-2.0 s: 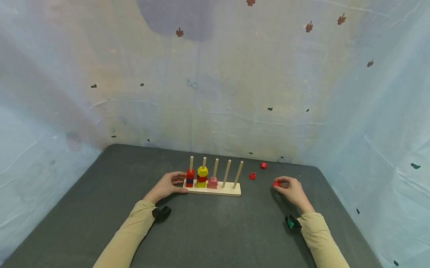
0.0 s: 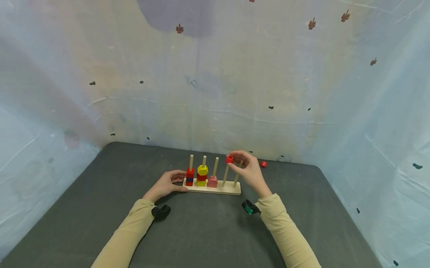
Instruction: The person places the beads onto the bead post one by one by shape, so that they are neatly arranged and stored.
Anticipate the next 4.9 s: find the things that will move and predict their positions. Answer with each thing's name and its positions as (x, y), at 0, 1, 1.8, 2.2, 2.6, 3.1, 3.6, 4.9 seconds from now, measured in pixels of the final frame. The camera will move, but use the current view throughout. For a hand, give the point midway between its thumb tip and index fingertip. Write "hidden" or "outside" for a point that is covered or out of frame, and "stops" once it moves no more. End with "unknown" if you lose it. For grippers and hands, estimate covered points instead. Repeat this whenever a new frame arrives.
small red bead: (230, 159) (225, 181) (224, 186) stops
small red bead: (253, 175) (253, 175) (253, 175) (253, 175) (253, 175) (253, 175) (253, 177) (247, 154)
right hand: (226, 160) (221, 181) (225, 182) (242, 174) (251, 172) (250, 173) (250, 177) (244, 155)

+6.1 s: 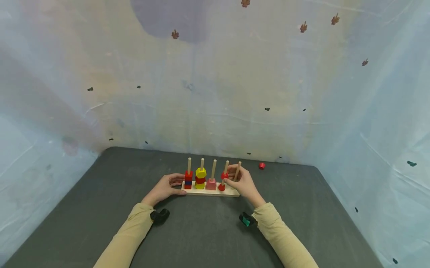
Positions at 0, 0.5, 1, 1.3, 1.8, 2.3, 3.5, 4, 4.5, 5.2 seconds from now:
small red bead: (262, 166) (262, 166) (262, 166) (262, 166) (262, 166) (262, 166) (259, 168) (256, 172) (258, 163) (241, 153)
right hand: (222, 175) (221, 184) (224, 183) (236, 177) (254, 166) (258, 163) (256, 169) (252, 173) (253, 165) (236, 155)

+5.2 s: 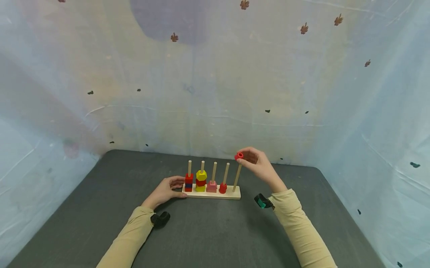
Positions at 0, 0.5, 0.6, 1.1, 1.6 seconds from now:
small red bead: (239, 156) (229, 162) (228, 163) (227, 167) (224, 181)
right hand: (235, 158) (225, 165) (224, 166) (223, 169) (221, 181)

